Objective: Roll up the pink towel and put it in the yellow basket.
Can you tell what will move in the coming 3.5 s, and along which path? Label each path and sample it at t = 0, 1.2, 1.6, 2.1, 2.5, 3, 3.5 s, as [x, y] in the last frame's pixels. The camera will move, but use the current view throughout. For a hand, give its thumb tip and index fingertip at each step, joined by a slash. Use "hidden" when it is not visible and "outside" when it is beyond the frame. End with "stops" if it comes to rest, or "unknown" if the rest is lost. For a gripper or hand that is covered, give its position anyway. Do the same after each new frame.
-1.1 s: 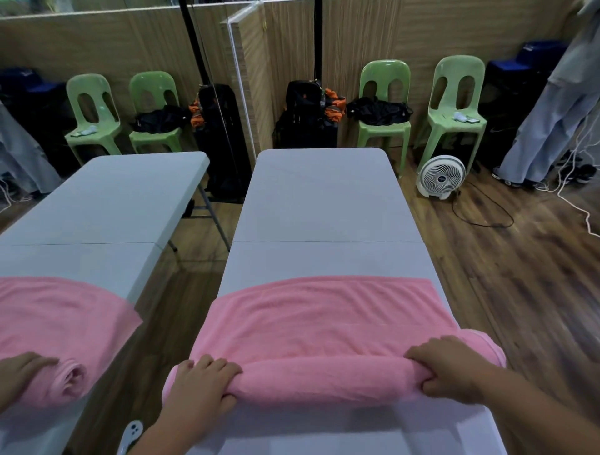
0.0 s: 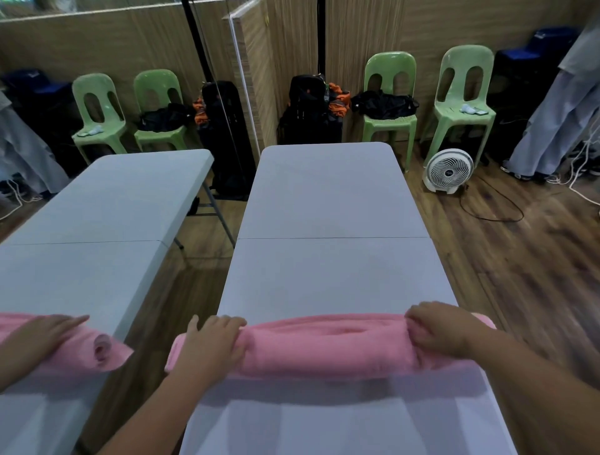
pink towel: [330, 347] [342, 339] [337, 344] [429, 312] outside outside outside
left hand: [242, 343]/[243, 329] [337, 367]/[331, 369] [309, 362]/[318, 302] [402, 324]/[415, 273] outside outside outside
right hand: [413, 330]/[411, 324] [363, 390]/[360, 325] [378, 379]/[347, 319] [474, 369]/[463, 287] outside outside outside

